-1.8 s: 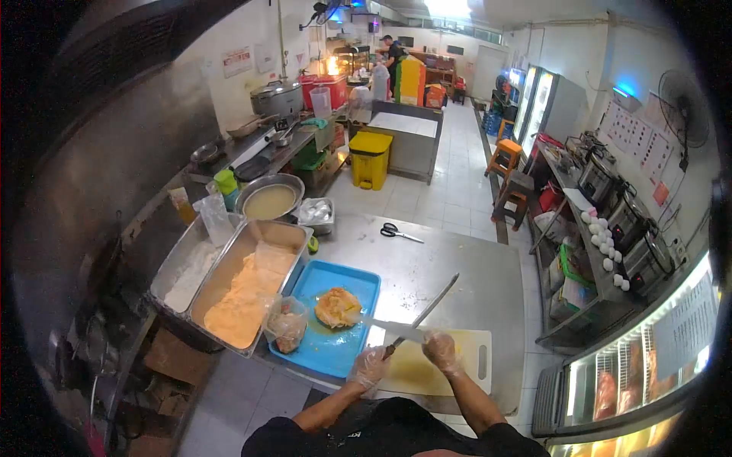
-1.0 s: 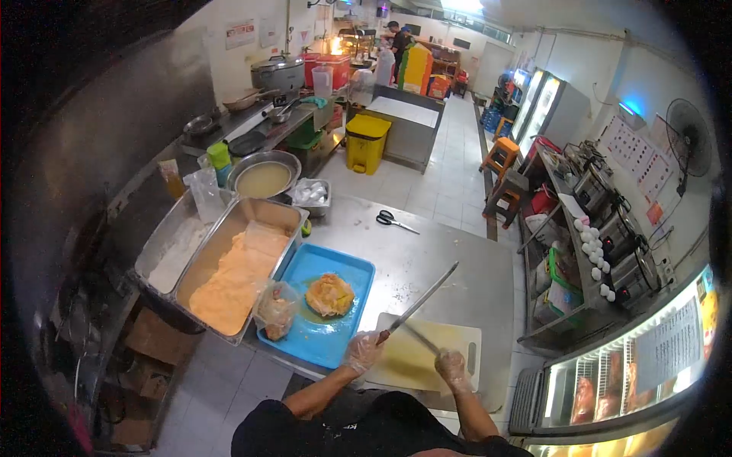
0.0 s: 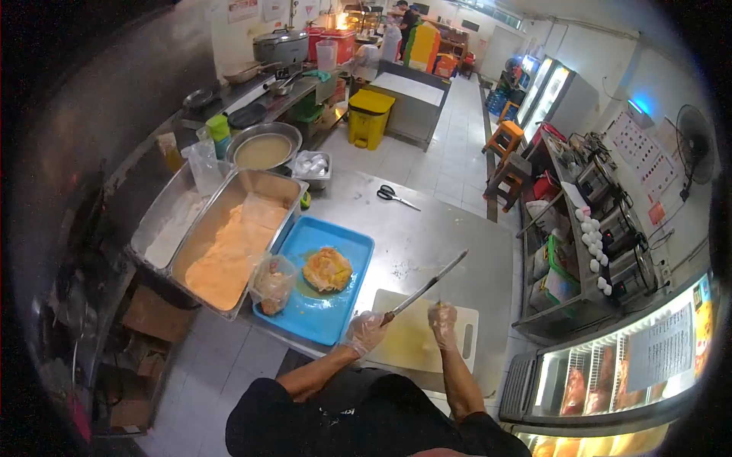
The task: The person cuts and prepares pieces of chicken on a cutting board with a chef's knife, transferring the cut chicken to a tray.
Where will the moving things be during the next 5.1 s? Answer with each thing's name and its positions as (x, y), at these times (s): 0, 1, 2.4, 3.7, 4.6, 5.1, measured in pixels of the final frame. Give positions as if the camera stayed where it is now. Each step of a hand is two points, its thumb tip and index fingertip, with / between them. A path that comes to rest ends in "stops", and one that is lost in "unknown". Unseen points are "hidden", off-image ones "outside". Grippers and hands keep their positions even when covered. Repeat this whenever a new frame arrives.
chef's knife with yellow handle: (440, 304) (474, 320) (445, 330) (437, 334) (436, 335) (444, 345)
honing steel with wooden handle: (421, 291) (408, 276) (398, 283) stops
left hand: (388, 324)/(382, 323) (384, 302)/(380, 302) (335, 266)/(340, 252) (327, 277)/(325, 263) (335, 291)/(337, 258) (336, 275)/(340, 265)
right hand: (430, 314)/(433, 314) (457, 348)/(462, 351) (440, 355)/(443, 357) (432, 360)/(436, 361) (432, 363)/(434, 365) (434, 369)/(434, 376)

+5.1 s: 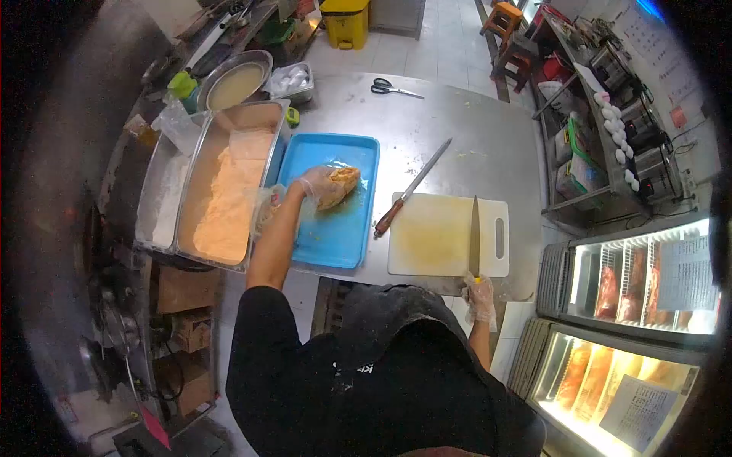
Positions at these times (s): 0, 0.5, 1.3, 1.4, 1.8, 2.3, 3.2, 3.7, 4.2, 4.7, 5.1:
chef's knife with yellow handle: (475, 247) (463, 233) (340, 173) (343, 177) (347, 177) (345, 175) (344, 172) (343, 177) (345, 165) (341, 174) (344, 175)
large marinated chicken piece: (337, 185) (341, 193) (342, 203) (343, 203) (339, 201) (336, 203) (338, 206) (341, 191) (346, 196) (342, 211) (337, 212)
left hand: (341, 189)/(344, 176) (339, 204)/(333, 188) (351, 202)/(340, 192) (349, 203)/(339, 193) (340, 204)/(335, 193) (329, 203)/(326, 198) (346, 202)/(331, 198) (344, 189)/(336, 191) (350, 186)/(340, 185) (350, 201)/(344, 194) (325, 198)/(320, 197)
right hand: (468, 275)/(469, 283) (461, 263)/(468, 264) (346, 184)/(349, 194) (348, 185)/(346, 196) (348, 188)/(354, 196) (347, 185)/(352, 191) (346, 191)/(350, 185) (356, 205)/(351, 191) (342, 180)/(360, 187) (350, 193)/(356, 194) (347, 194)/(356, 196)

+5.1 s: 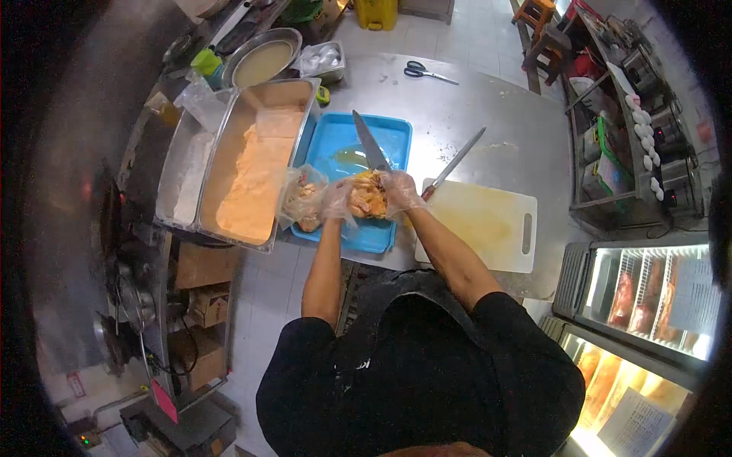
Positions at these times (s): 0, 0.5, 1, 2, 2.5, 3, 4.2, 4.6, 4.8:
chef's knife with yellow handle: (376, 158) (377, 168) (377, 174) (373, 185) (371, 186) (373, 188) (479, 233) stops
large marinated chicken piece: (367, 195) (362, 201) (359, 214) (369, 201) (369, 202) (363, 204) (370, 203) stops
small strip of chicken meat: hidden hidden hidden hidden hidden (335, 160) (467, 222) (460, 220) (460, 219)
left hand: (356, 181)/(350, 179) (360, 204)/(348, 195) (353, 203)/(340, 187) (363, 199)/(354, 178) (363, 204)/(359, 186) (352, 169)/(342, 148) (468, 213)/(460, 212) (459, 216)/(451, 209) (459, 208)/(451, 207)
right hand: (378, 178)/(388, 180) (375, 188)/(383, 198) (372, 193)/(377, 202) (368, 205)/(376, 209) (369, 210)/(374, 213) (367, 208)/(374, 203) (475, 258)/(477, 261) (478, 255)/(478, 263) (480, 252)/(478, 262)

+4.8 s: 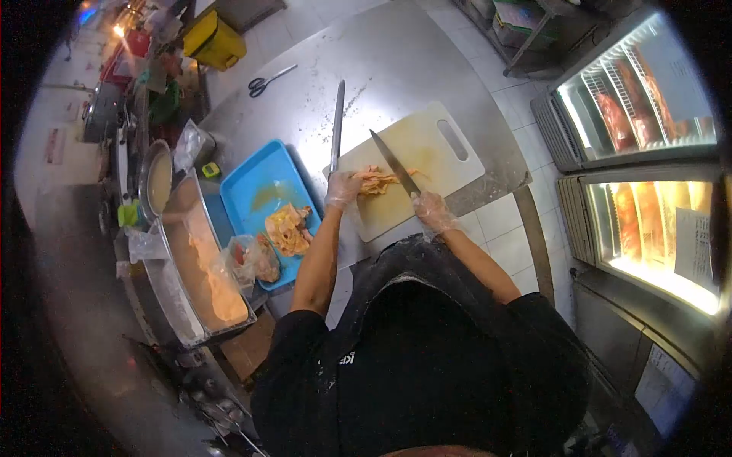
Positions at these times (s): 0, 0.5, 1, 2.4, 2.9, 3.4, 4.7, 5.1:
chef's knife with yellow handle: (403, 176) (404, 176) (404, 176) (422, 175) (443, 176) (433, 175) (440, 186) (406, 154)
small strip of chicken meat: (374, 181) (381, 185) (383, 186) (374, 176) (391, 172) (383, 174) (375, 182) (369, 182)
left hand: (363, 173)/(360, 177) (384, 179)/(382, 180) (382, 173)/(368, 179) (365, 171)/(361, 175) (381, 170)/(365, 164) (399, 175)/(396, 170) (415, 171)/(410, 171) (408, 178)/(403, 176)
right hand: (414, 194)/(422, 202) (418, 200)/(423, 199) (417, 198)/(426, 203) (432, 198)/(438, 199) (455, 201)/(460, 200) (444, 200)/(451, 203) (457, 215)/(459, 208) (419, 179)/(424, 171)

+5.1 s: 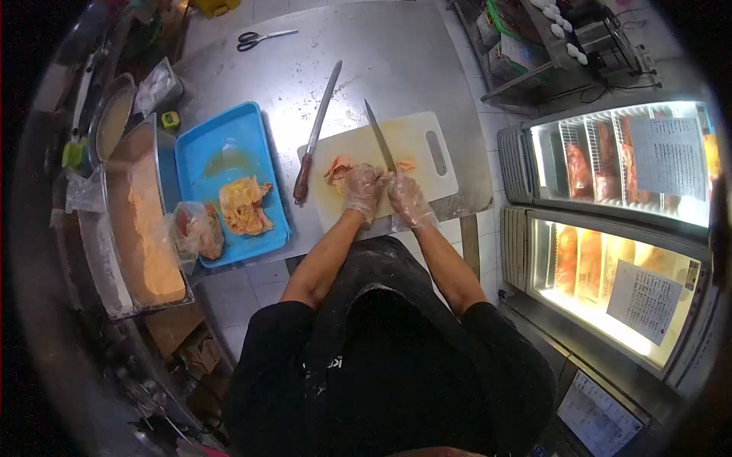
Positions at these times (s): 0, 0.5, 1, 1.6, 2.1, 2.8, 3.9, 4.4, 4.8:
chef's knife with yellow handle: (387, 154) (402, 180) (393, 192) (392, 172) (382, 162) (399, 166) (388, 173) (388, 163) (395, 180)
left hand: (383, 179)/(379, 175) (375, 177)/(370, 178) (379, 181)/(367, 185) (381, 182)/(378, 176) (386, 184)/(378, 182) (378, 185)/(372, 179) (381, 196)/(379, 189) (387, 186)/(382, 182) (385, 186)/(382, 183)
right hand: (394, 182)/(400, 175) (410, 209)/(413, 205) (404, 221)/(409, 219) (403, 202)/(408, 203) (388, 197)/(394, 194) (403, 198)/(409, 198) (400, 196)/(405, 198) (398, 190)/(401, 188) (406, 205)/(411, 203)

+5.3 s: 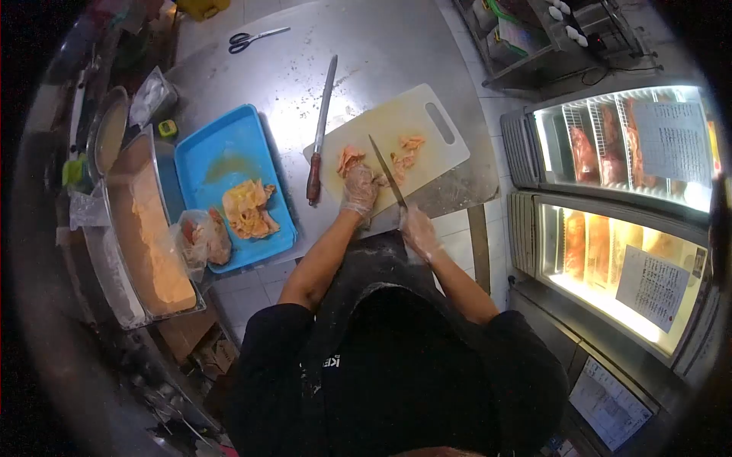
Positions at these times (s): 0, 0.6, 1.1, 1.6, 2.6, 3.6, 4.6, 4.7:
chef's knife with yellow handle: (393, 186) (430, 141) (412, 167) (438, 172) (420, 156) (412, 153) (411, 170) (410, 168)
small strip of chicken meat: (350, 160) (353, 162) (350, 163) (350, 163) (350, 163) (350, 163) (360, 161) (371, 161)
bunch of chopped chicken bits: (406, 154) (406, 154) (399, 184) (395, 173) (197, 227) hidden hidden hidden
left hand: (381, 180)/(371, 180) (385, 172)/(378, 178) (402, 183)/(388, 153) (394, 162)/(390, 159) (200, 191)/(206, 189) (186, 230)/(185, 235) (368, 153)/(367, 156) (378, 156)/(369, 154)
right hand: (405, 215)/(409, 213) (432, 172)/(438, 163) (425, 196)/(431, 199) (445, 199)/(448, 202) (423, 178)/(430, 175) (414, 174)/(419, 175) (415, 194)/(421, 195) (416, 195)/(421, 196)

